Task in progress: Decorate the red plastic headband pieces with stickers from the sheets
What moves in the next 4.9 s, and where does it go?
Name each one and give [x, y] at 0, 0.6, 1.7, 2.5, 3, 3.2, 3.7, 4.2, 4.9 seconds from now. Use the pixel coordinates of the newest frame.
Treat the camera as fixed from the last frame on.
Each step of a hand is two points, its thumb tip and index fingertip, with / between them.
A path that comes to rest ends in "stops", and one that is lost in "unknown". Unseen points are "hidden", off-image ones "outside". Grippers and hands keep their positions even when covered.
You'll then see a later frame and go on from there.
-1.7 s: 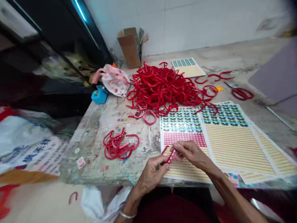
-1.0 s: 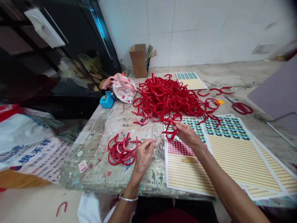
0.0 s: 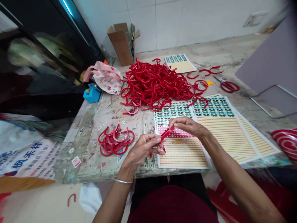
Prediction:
red plastic headband piece: [167, 133] [161, 124] [159, 124] [161, 124] [158, 121] [159, 118] [156, 116] [161, 118] [166, 124]
red plastic headband piece: [151, 153] [163, 147] [146, 116] stops
small yellow craft knife: [178, 142] [175, 142] hidden hidden [184, 116] [173, 127] [178, 136] [175, 141] [175, 141]
red polka-dot sticker strip: hidden hidden hidden [176, 126] [175, 122] [165, 132] [164, 134] [169, 130] [170, 123]
left hand: [162, 139]/[164, 144] [160, 138]/[160, 136] [158, 136]/[158, 135] [157, 136]/[159, 135] [157, 133]/[159, 134] [158, 131]/[162, 131] [155, 128]/[158, 127] [160, 131]/[163, 130] [167, 134]/[169, 135]
right hand: [176, 125]/[170, 129] [176, 143]/[177, 145] [165, 135]/[163, 135] [178, 122]/[179, 123] [177, 119]/[178, 119] [168, 130]/[170, 130] [172, 140]/[177, 136] [177, 128]/[177, 129] [172, 125]/[173, 126]

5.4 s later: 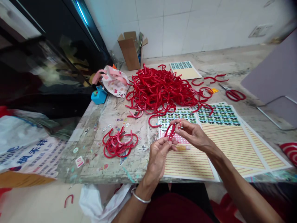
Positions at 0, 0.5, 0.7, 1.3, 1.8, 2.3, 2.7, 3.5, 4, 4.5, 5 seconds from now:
red polka-dot sticker strip: [176, 129] [176, 128] [176, 129] [175, 129] [176, 129] [176, 127] [177, 124] [179, 120] [180, 124] [180, 124] [177, 132]
left hand: [173, 141]/[174, 141] [173, 141]/[175, 142] [173, 141]/[175, 141] [173, 140]/[176, 141] [173, 141]/[176, 142] [171, 138]/[174, 144] [169, 139]/[172, 143] [173, 142]/[176, 146] [176, 145]/[177, 148] [175, 145]/[176, 153] [176, 143]/[179, 148]
right hand: [177, 131]/[177, 133] [176, 131]/[173, 132] [176, 131]/[172, 131] [176, 131]/[172, 129] [176, 133]/[174, 131] [173, 135]/[174, 134] [170, 136]/[171, 125] [174, 136]/[175, 125] [180, 132]/[179, 130] [177, 134]/[178, 135] [176, 141]/[175, 134]

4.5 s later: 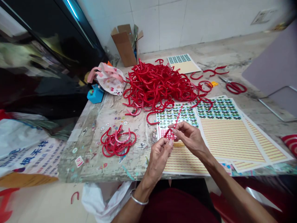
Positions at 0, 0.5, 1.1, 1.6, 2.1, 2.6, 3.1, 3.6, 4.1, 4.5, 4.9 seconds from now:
red plastic headband piece: [169, 132] [170, 132] [173, 137] [174, 137] [176, 139] [175, 142] [172, 141] [136, 133] [134, 136] stops
red plastic headband piece: [148, 118] [148, 118] [148, 118] [148, 118] [148, 118] [148, 118] [148, 118] [147, 118] [162, 120] [159, 121] [160, 124]
small yellow craft knife: [179, 144] [179, 144] [179, 144] [179, 144] [179, 144] [179, 144] [179, 144] [179, 144] [179, 144] [179, 144] [171, 139]
red polka-dot sticker strip: [177, 120] [174, 129] [174, 130] [177, 136] [177, 139] [175, 143] [173, 145] hidden hidden hidden hidden
left hand: [172, 142]/[173, 150] [173, 140]/[176, 145] [172, 151]/[175, 153] [172, 153]/[177, 149] [174, 152]/[179, 156] [172, 152]/[178, 154] [173, 154]/[178, 151] [137, 139]/[139, 137] [163, 138]/[165, 134] [157, 134]/[159, 134] [159, 136]/[161, 136]
right hand: [174, 131]/[175, 132] [173, 138]/[172, 131] [173, 141]/[170, 126] [172, 149]/[169, 127] [174, 146]/[170, 128] [174, 149]/[172, 130] [175, 139]/[173, 144] [155, 125]/[151, 125] [168, 126]/[167, 129] [175, 142]/[171, 138] [174, 139]/[171, 140]

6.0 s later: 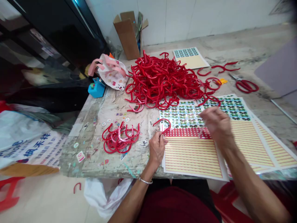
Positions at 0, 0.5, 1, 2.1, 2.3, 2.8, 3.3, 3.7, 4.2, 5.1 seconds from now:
red plastic headband piece: [166, 123] [165, 125] [170, 120] [178, 129] [177, 129] [177, 128] [177, 128] [178, 127] [178, 128] [180, 130]
small yellow craft knife: [175, 134] [180, 132] [187, 129] [186, 144] stops
red polka-dot sticker strip: [202, 129] [190, 130] [173, 134] [183, 126] [181, 125] [180, 124] [182, 122] [185, 120] [187, 126] [189, 120]
left hand: [163, 135]/[165, 135] [163, 134]/[165, 135] [167, 131]/[170, 132] [177, 139]/[179, 141] [178, 139]/[179, 138] [178, 138]/[179, 138] [179, 137]/[179, 138] [176, 136]/[179, 138] [177, 136]/[180, 141] [177, 138]/[179, 144]
right hand: [205, 113]/[207, 117] [195, 120]/[196, 120] [179, 132]/[187, 130] [183, 130]/[184, 132] [181, 130]/[181, 132] [179, 131]/[179, 133] [179, 130]/[180, 133] [178, 131]/[179, 134] [182, 131]/[178, 132] [184, 127]/[182, 125]

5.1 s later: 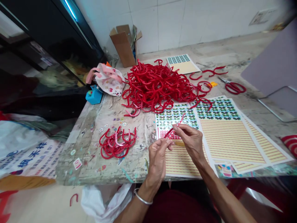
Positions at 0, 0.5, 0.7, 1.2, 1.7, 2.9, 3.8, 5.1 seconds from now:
red plastic headband piece: [171, 131] [172, 133] [172, 132] [172, 134] [174, 136] [178, 139] [179, 141] hidden
red polka-dot sticker strip: [181, 121] [184, 119] [186, 119] [183, 121] [181, 133] [180, 138] [181, 141] hidden
left hand: [170, 139]/[172, 145] [176, 139]/[180, 141] [177, 141]/[180, 145] [175, 144]/[177, 150] [177, 146]/[180, 153] [176, 153]/[181, 159] [176, 158]/[182, 160] [148, 150]/[150, 141]
right hand: [176, 129]/[175, 127] [174, 138]/[174, 134] [179, 134]/[178, 130] [178, 132]/[177, 130] [177, 140]/[177, 138] [176, 148]/[176, 132] [177, 151]/[176, 132] [192, 109]/[188, 106]

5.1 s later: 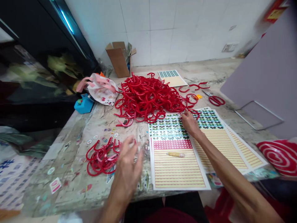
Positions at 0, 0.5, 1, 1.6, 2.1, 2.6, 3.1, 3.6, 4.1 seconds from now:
red plastic headband piece: [183, 114] [193, 110] [191, 110] [171, 132] [161, 138] [156, 136] stops
red headband piece with pink sticker: hidden hidden [176, 122] [176, 125] [175, 128] stops
small yellow craft knife: [175, 154] [175, 154] [175, 154] [175, 154] [171, 153] [163, 147] [159, 146] [160, 145] hidden
red polka-dot sticker strip: hidden hidden hidden hidden hidden hidden hidden [157, 148] [191, 122]
right hand: [183, 119]/[180, 117] [194, 110]/[193, 108] [194, 111]/[189, 108] [177, 133]/[167, 122] [175, 156]/[173, 156] [165, 145]/[163, 146] [160, 146]/[160, 146] [158, 148]/[159, 147] [196, 107]/[196, 111]

